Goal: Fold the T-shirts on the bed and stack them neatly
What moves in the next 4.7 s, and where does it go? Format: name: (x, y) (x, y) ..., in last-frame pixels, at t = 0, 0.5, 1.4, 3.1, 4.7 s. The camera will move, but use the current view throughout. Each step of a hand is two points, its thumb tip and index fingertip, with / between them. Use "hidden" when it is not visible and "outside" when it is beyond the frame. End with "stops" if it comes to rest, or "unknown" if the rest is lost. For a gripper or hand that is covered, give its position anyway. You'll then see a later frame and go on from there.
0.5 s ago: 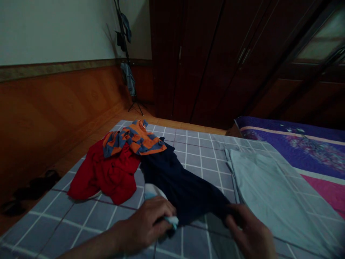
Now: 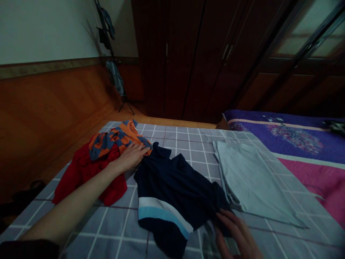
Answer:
navy T-shirt with blue and white stripes: (175, 196) (176, 198) (183, 184) (177, 194) (217, 197)
orange and blue patterned shirt: (119, 141) (115, 144) (111, 149) stops
left hand: (142, 154)/(150, 150) (103, 165)/(106, 162) (162, 192)/(163, 193) (174, 250)/(173, 228) (166, 175)/(164, 168)
right hand: (213, 230)/(209, 215) (198, 231)/(187, 216) (176, 212)/(174, 194) unknown

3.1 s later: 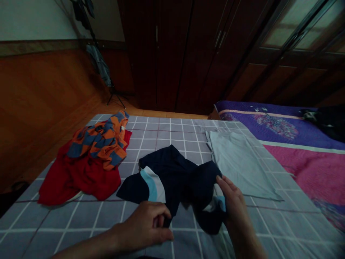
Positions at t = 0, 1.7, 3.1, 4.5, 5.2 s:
navy T-shirt with blue and white stripes: (172, 183) (211, 183) (190, 155) (169, 187) (166, 186)
left hand: (172, 233)/(170, 214) (162, 166)/(159, 159) (136, 101)/(137, 103) (127, 225)/(135, 220) outside/(211, 241)

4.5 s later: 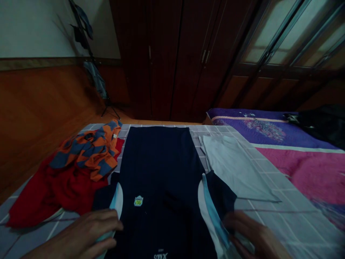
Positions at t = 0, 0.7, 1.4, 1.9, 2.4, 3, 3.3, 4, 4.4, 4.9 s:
left hand: (113, 242)/(123, 235) outside/(210, 253) outside outside outside (183, 241)/(205, 231) (187, 247)/(203, 234) (127, 182)/(134, 171) (101, 196)/(97, 198) (76, 203)/(68, 199)
right hand: (233, 232)/(223, 230) (233, 188)/(235, 186) (244, 200)/(243, 207) (235, 205)/(239, 215) (198, 218)/(196, 219) (216, 231)/(214, 235) (206, 212)/(202, 192) (175, 213)/(170, 186) outside/(109, 242) outside/(109, 255)

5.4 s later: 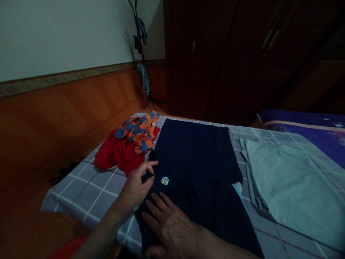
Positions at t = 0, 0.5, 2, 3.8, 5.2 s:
navy T-shirt with blue and white stripes: (194, 183) (196, 184) (189, 187) (193, 163) (192, 163)
left hand: (153, 177)/(152, 174) (155, 165)/(159, 164) (137, 205)/(154, 207) (173, 140)/(173, 139) (163, 153)/(162, 146)
right hand: outside/(141, 215) (149, 238)/(146, 206) outside/(229, 251) (227, 153)/(228, 152) (237, 174)/(241, 183)

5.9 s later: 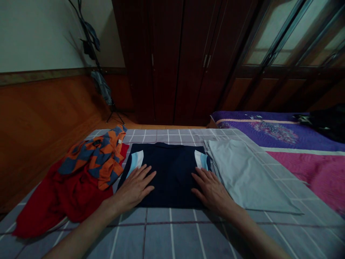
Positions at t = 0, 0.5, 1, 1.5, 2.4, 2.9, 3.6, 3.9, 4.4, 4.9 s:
navy T-shirt with blue and white stripes: (170, 176) (170, 176) (170, 176) (170, 176) (170, 178) (172, 179) (170, 180) (171, 178) (144, 176) (134, 173)
left hand: (153, 186)/(159, 173) (181, 176)/(182, 159) (173, 164)/(170, 151) (179, 176)/(179, 159) unknown
right hand: (194, 188)/(191, 173) (187, 197)/(186, 175) unknown

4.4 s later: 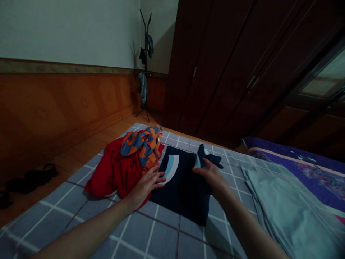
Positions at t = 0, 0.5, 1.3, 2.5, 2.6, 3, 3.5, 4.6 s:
navy T-shirt with blue and white stripes: (186, 183) (177, 177) (180, 182) (199, 211) (197, 211) (197, 208) (198, 210) (196, 214)
left hand: (159, 172)/(161, 166) (163, 181)/(158, 165) (158, 186)/(166, 179) (173, 209)/(178, 202) (173, 184)/(173, 183) (171, 171)/(166, 169) (172, 180)/(169, 178) (180, 173)/(182, 168)
right hand: (192, 169)/(198, 159) (167, 183)/(165, 175) (195, 175)/(202, 167) (233, 235)/(224, 225) (219, 244)/(211, 234) (181, 253)/(174, 236) (179, 253)/(170, 245) (195, 183)/(195, 170)

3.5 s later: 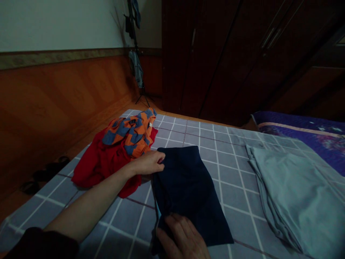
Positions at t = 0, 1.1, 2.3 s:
left hand: (162, 165)/(158, 164) (172, 158)/(175, 152) (197, 156)/(198, 146)
right hand: (166, 237)/(157, 230) (189, 166)/(189, 153) (192, 228)/(192, 189)

